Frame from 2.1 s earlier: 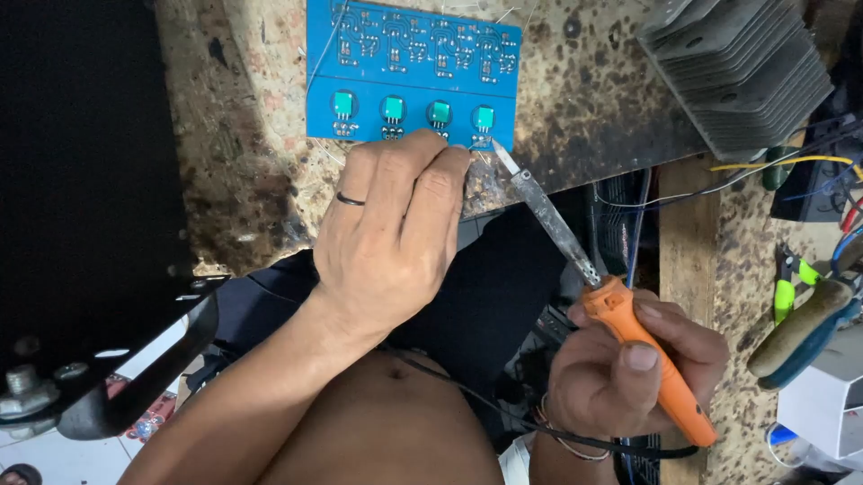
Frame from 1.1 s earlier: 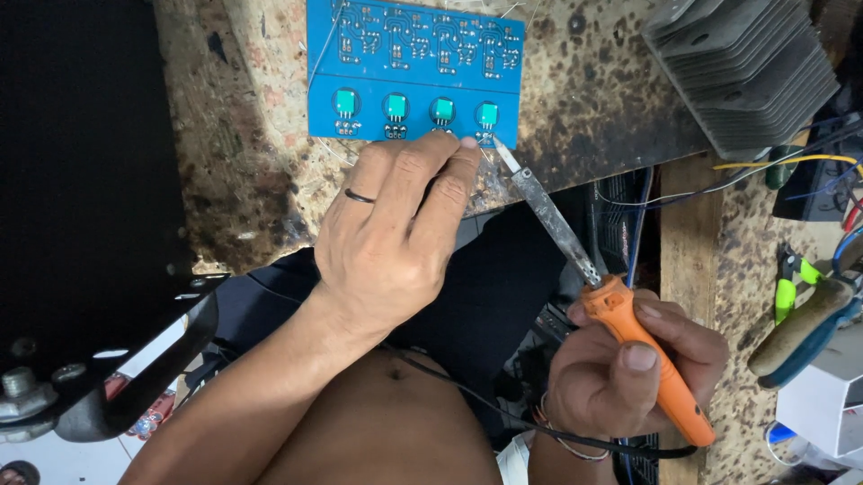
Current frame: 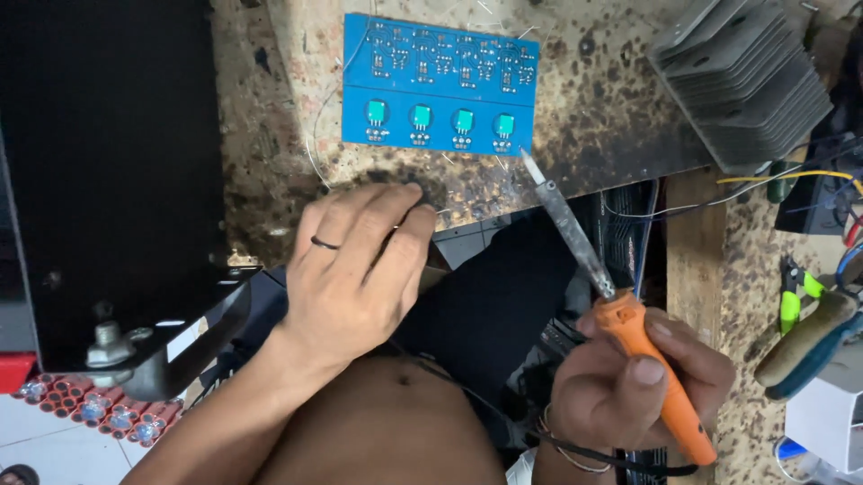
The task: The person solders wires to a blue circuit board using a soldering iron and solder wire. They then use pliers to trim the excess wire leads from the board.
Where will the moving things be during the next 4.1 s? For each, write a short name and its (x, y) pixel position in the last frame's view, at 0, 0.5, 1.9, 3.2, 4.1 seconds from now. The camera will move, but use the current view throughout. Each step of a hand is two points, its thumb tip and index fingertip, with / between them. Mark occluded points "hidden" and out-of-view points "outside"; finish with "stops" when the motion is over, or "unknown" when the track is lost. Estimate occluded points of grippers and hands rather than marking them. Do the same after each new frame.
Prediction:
orange-handled soldering iron: (616, 307) (611, 298) (602, 310) (574, 302) (556, 298)
thin silver solder wire: (316, 127) (313, 122) (290, 123) (309, 99) (307, 97)
left hand: (425, 214)/(430, 215) (422, 208)/(430, 212) (401, 230)/(408, 214) (425, 171)/(425, 161) (422, 166)/(426, 166)
right hand: (650, 358)/(655, 330) (645, 347)/(648, 318) (638, 362)/(647, 333) (613, 347)/(617, 325) (591, 342)/(600, 321)

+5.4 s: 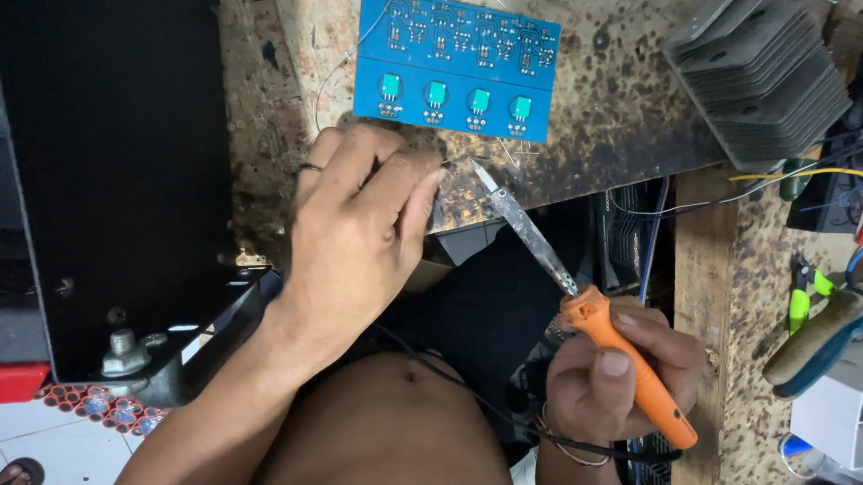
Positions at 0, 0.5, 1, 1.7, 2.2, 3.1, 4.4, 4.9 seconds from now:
orange-handled soldering iron: (581, 302) (617, 271) (609, 269) (618, 278) (617, 279) (630, 282) (609, 260) (658, 320)
blue circuit board: (457, 66) (457, 66) (457, 66) (457, 66) (457, 66) (457, 66) (457, 66) (500, 74)
thin silver solder wire: (320, 94) (323, 98) (325, 93) (324, 94) (326, 92) (335, 143) (341, 82) (341, 82)
left hand: (431, 163)/(435, 166) (467, 186)/(459, 169) (482, 166)/(485, 165) (450, 174)/(442, 182) (423, 167)/(424, 178) (457, 210)/(461, 217) (529, 315)/(525, 316) (466, 151)/(468, 148)
right hand: (620, 349)/(623, 326) (663, 295)/(622, 284) (653, 291)/(617, 276) (664, 308)/(647, 293) (660, 309)/(645, 290) (678, 315)/(661, 291) (547, 316)/(601, 328) (689, 428)/(732, 357)

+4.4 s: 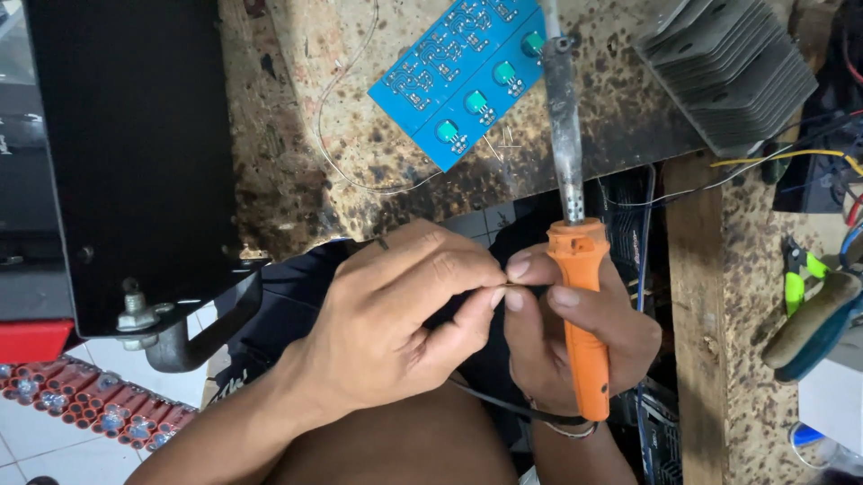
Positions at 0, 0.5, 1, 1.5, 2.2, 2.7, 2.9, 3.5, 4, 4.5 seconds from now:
orange-handled soldering iron: (577, 234) (635, 296) (580, 289) (569, 286) (571, 285) (575, 289) (576, 289) (577, 292) (580, 297) (580, 301)
left hand: (499, 283)/(496, 285) (442, 141)/(444, 138) (437, 135)/(450, 136) (437, 135)/(451, 133) (441, 128)/(453, 129) (439, 133)/(455, 128) (440, 136)/(451, 132) (444, 132)/(450, 136) (451, 138)/(462, 120) (456, 137)/(463, 125)
right hand: (525, 293)/(570, 296) (668, 396)/(705, 325) (619, 338)/(621, 307) (606, 330)/(616, 306) (609, 331)/(613, 306) (612, 336)/(620, 310) (612, 336)/(620, 312) (616, 340)/(621, 315) (619, 344)/(622, 321) (621, 349)/(622, 324)

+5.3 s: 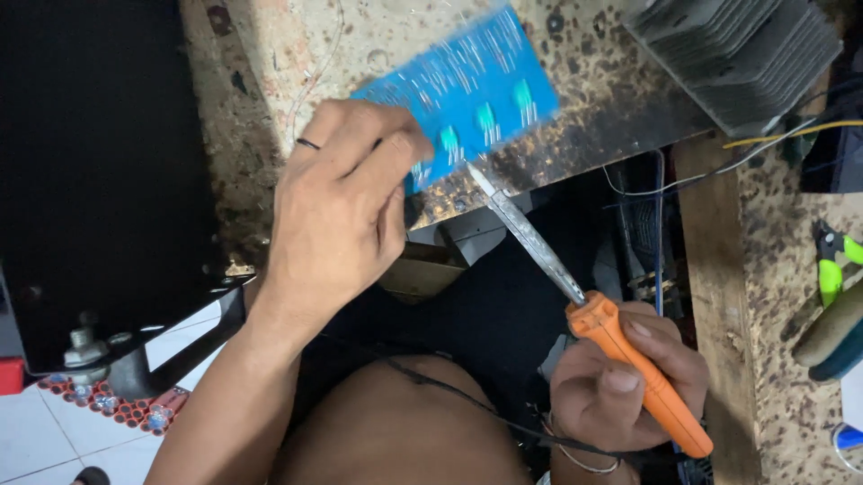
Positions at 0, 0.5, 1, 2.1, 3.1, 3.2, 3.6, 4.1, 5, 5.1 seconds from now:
orange-handled soldering iron: (589, 309) (589, 285) (569, 263) (534, 183) (534, 186) (535, 186) (534, 186) (556, 190) (480, 151) (481, 150)
blue circuit board: (452, 100) (431, 118) (437, 125) (466, 136) (462, 137) (463, 137) (462, 139) (466, 147) (437, 125) (437, 126)
left hand: (385, 151)/(422, 160) (384, 179)/(389, 164) (384, 172)/(388, 172) (396, 170)/(398, 181) (387, 181)/(394, 176) (389, 182)/(395, 174) (394, 178)/(394, 178) (414, 208)/(415, 154) (429, 208)/(404, 179) (429, 208)/(405, 183)
right hand: (631, 362)/(633, 332) (608, 359)/(637, 319) (573, 338)/(605, 310) (499, 250)/(512, 233) (496, 248)/(514, 234) (497, 247)/(514, 233) (497, 249)/(512, 236) (511, 245)/(511, 233) (445, 193)/(459, 204) (444, 196)/(464, 206)

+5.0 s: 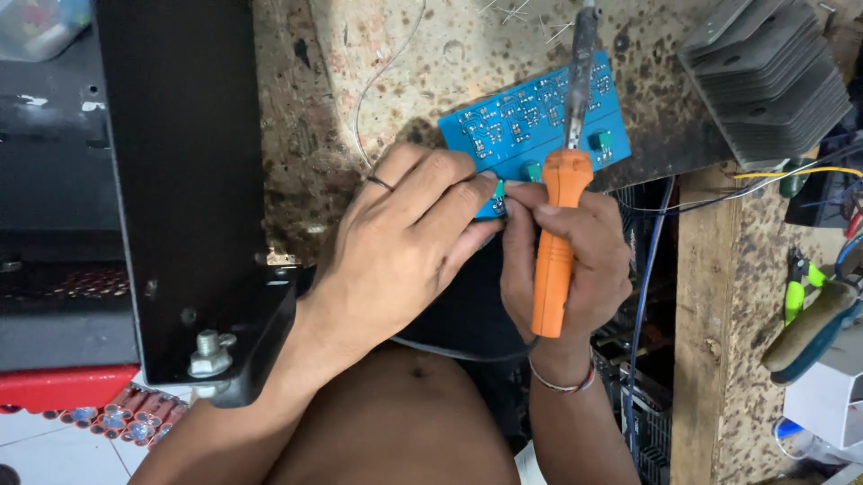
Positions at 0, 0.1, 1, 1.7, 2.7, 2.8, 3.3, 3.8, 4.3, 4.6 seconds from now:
orange-handled soldering iron: (569, 164) (568, 164) (604, 180) (590, 132) (578, 132) (580, 132) (674, 204) (679, 335) (625, 347) (602, 338)
blue circuit board: (535, 135) (535, 136) (547, 149) (544, 149) (544, 149) (544, 149) (546, 150) stops
thin silver solder wire: (372, 81) (372, 81) (372, 81) (372, 81) (372, 81) (372, 81) (372, 81) (370, 87) (391, 90) (389, 91)
left hand: (504, 214)/(486, 184) (504, 214)/(486, 187) (507, 220)/(494, 181) (505, 221)/(489, 190) (506, 221)/(490, 191) (505, 221)/(490, 189) (496, 213)/(491, 166) (448, 215)/(448, 211) (470, 212)/(474, 217) (475, 210)/(476, 214)
right hand: (517, 200)/(546, 215) (516, 204)/(547, 217) (537, 222)/(566, 238) (510, 203)/(549, 192) (502, 205)/(545, 191) (513, 202)/(546, 191) (589, 272)/(627, 267) (668, 396)/(720, 384) (670, 397)/(666, 368) (642, 381)/(645, 359)

